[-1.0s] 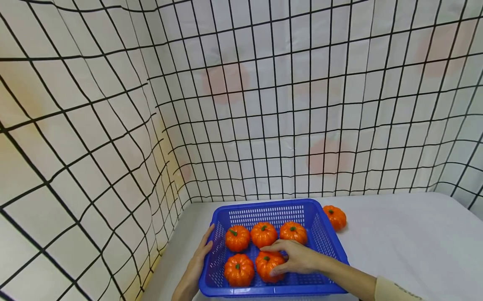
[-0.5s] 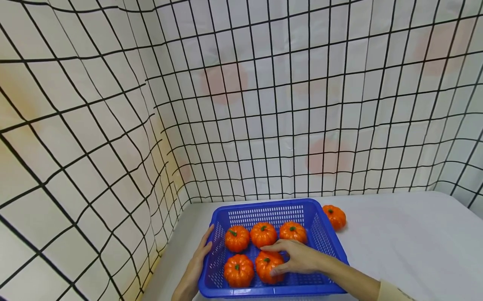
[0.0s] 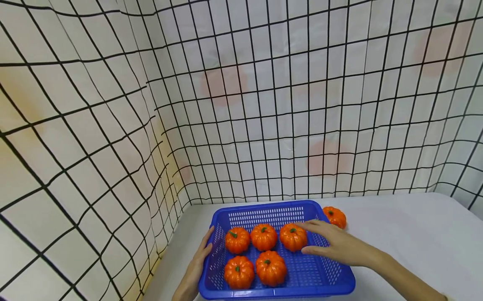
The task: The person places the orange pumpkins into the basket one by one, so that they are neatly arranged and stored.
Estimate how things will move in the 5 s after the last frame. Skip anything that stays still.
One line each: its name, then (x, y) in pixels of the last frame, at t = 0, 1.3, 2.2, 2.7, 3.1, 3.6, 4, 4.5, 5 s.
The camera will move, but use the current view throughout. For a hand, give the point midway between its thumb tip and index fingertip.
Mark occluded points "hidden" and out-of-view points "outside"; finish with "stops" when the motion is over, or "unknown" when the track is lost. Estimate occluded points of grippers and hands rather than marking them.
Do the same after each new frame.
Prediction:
small orange pumpkin: (335, 218) (333, 218) (338, 220) (340, 209) (331, 207) (312, 222) (302, 237) (297, 254) (296, 261)
right hand: (301, 236) (331, 214) (335, 214) (340, 204) (333, 202) (311, 219) (300, 233) (293, 250) (291, 259)

